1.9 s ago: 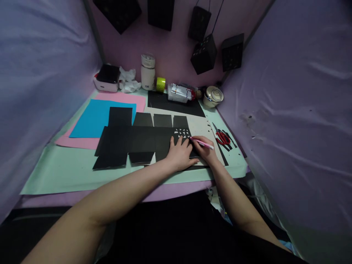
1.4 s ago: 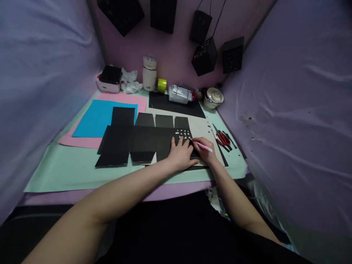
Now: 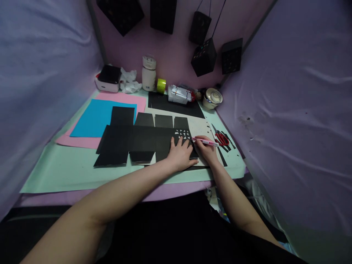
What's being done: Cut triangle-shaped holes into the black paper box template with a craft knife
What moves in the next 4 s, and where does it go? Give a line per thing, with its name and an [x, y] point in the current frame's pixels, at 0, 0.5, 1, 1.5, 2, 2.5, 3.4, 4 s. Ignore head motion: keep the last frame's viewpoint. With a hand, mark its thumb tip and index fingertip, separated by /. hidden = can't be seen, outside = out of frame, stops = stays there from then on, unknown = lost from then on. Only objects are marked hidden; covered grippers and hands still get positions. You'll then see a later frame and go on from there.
pink craft knife: [206, 142] [205, 141] [205, 140] [205, 140] [205, 139] [205, 140] [204, 134] [203, 134]
left hand: [198, 161]/[193, 147] [198, 161]/[193, 147] [198, 161]/[193, 148] [198, 161]/[192, 147] [198, 161]/[192, 147] [197, 160]/[192, 148] [198, 151]/[197, 144] [198, 152]/[196, 144]
right hand: [198, 139]/[195, 138] [196, 139]/[194, 138] [197, 137]/[195, 138] [197, 138]/[196, 138] [196, 138]/[195, 137] [198, 137]/[196, 134] [196, 130]/[197, 131] [195, 133]/[197, 132]

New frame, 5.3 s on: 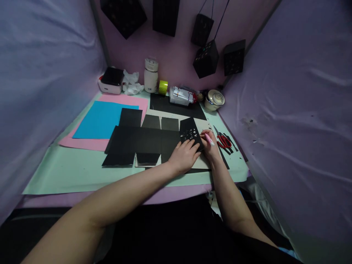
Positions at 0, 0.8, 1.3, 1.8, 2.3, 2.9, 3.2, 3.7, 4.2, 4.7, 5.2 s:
pink craft knife: [209, 139] [216, 140] [212, 142] [209, 139] [209, 138] [208, 139] [209, 139] [211, 140] [200, 141] [208, 141] [209, 142]
left hand: [200, 153]/[199, 145] [204, 165]/[196, 154] [202, 163]/[195, 152] [201, 163]/[195, 152] [201, 163]/[195, 152] [201, 164]/[195, 153] [201, 164]/[195, 152] [199, 162]/[193, 154] [194, 159]/[195, 156] [182, 150]/[185, 150] [186, 165]/[190, 159]
right hand: [199, 138]/[203, 134] [211, 132]/[213, 132] [204, 139]/[201, 136] [201, 136]/[201, 141] [201, 136]/[201, 141] [201, 137]/[202, 142] [202, 138]/[201, 141] [208, 134]/[206, 130] [197, 137]/[194, 135] [204, 135]/[203, 135] [205, 135]/[202, 136]

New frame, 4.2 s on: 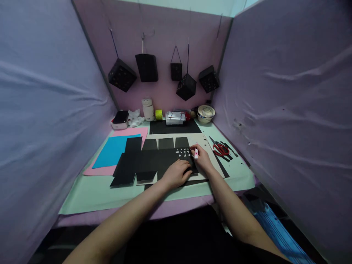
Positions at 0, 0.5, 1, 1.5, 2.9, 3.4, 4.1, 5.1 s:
pink craft knife: [196, 153] [202, 152] [203, 153] [204, 151] [206, 152] [209, 150] [210, 147] [192, 145]
black paper box template: [152, 161] [152, 163] [153, 164] [160, 160] [159, 162] [162, 162] [156, 162] [154, 162]
left hand: [191, 172]/[193, 169] [176, 164]/[179, 164] [184, 178]/[188, 173] [188, 184]/[194, 177] [186, 159]/[186, 151] [189, 167]/[194, 161] [182, 163]/[182, 158] [183, 166]/[178, 157]
right hand: [192, 151]/[190, 149] [197, 147]/[197, 147] [197, 148]/[196, 148] [193, 151]/[194, 147] [194, 153]/[194, 148] [200, 149]/[197, 147] [207, 142]/[202, 142] [185, 145]/[187, 145]

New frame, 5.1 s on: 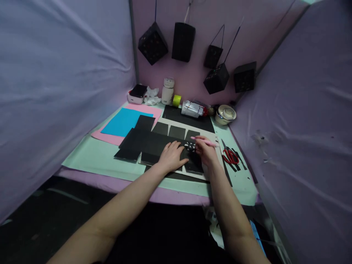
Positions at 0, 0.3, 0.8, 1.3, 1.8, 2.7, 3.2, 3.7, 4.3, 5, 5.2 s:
pink craft knife: [205, 142] [202, 147] [202, 149] [206, 149] [209, 148] [200, 148] [202, 149] [202, 150] [200, 150] [198, 149] [194, 148]
left hand: [188, 159]/[185, 149] [188, 160]/[185, 148] [190, 162]/[185, 147] [186, 142]/[187, 148] [184, 143]/[183, 146] [188, 159]/[185, 147] [190, 162]/[184, 147] [190, 162]/[184, 147] stops
right hand: [198, 139]/[199, 140] [194, 142]/[194, 143] [192, 148]/[193, 150] [194, 147]/[196, 147] [195, 145]/[197, 147] [190, 145]/[191, 147] [191, 146]/[192, 148] [192, 148]/[192, 150] [190, 148]/[191, 150] [192, 145]/[191, 146] [193, 144]/[190, 141]

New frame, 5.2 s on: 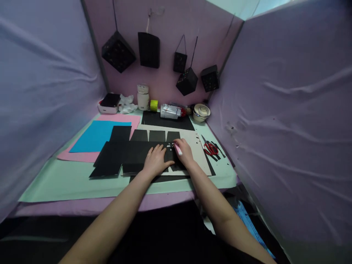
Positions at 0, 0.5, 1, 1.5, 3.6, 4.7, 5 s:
red-handled scissors: [210, 147] [208, 145] [190, 145] stops
right hand: [175, 146]/[172, 143] [209, 149]/[210, 146] [193, 147]/[195, 145] [209, 153]/[214, 144] unknown

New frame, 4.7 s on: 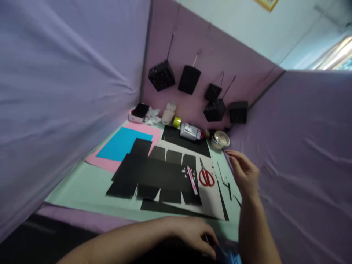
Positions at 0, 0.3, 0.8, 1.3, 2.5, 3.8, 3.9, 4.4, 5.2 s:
pink craft knife: [192, 180] [190, 173] [191, 171] [205, 173] [204, 174] [201, 173] [201, 173] [201, 173] [198, 178]
left hand: [214, 262]/[219, 251] outside/[203, 256] [183, 177]/[183, 174] [184, 185]/[186, 172] [182, 183]/[184, 166] [182, 183]/[184, 166] [182, 183]/[184, 166] [182, 183]/[184, 165] [184, 189]/[183, 170]
right hand: [232, 159]/[228, 156] [190, 185]/[191, 176] [196, 176]/[198, 170] [204, 172]/[200, 165] [192, 173]/[192, 170] [190, 174]/[189, 177] [190, 174]/[189, 177] [190, 175]/[189, 178] [187, 177]/[187, 181]

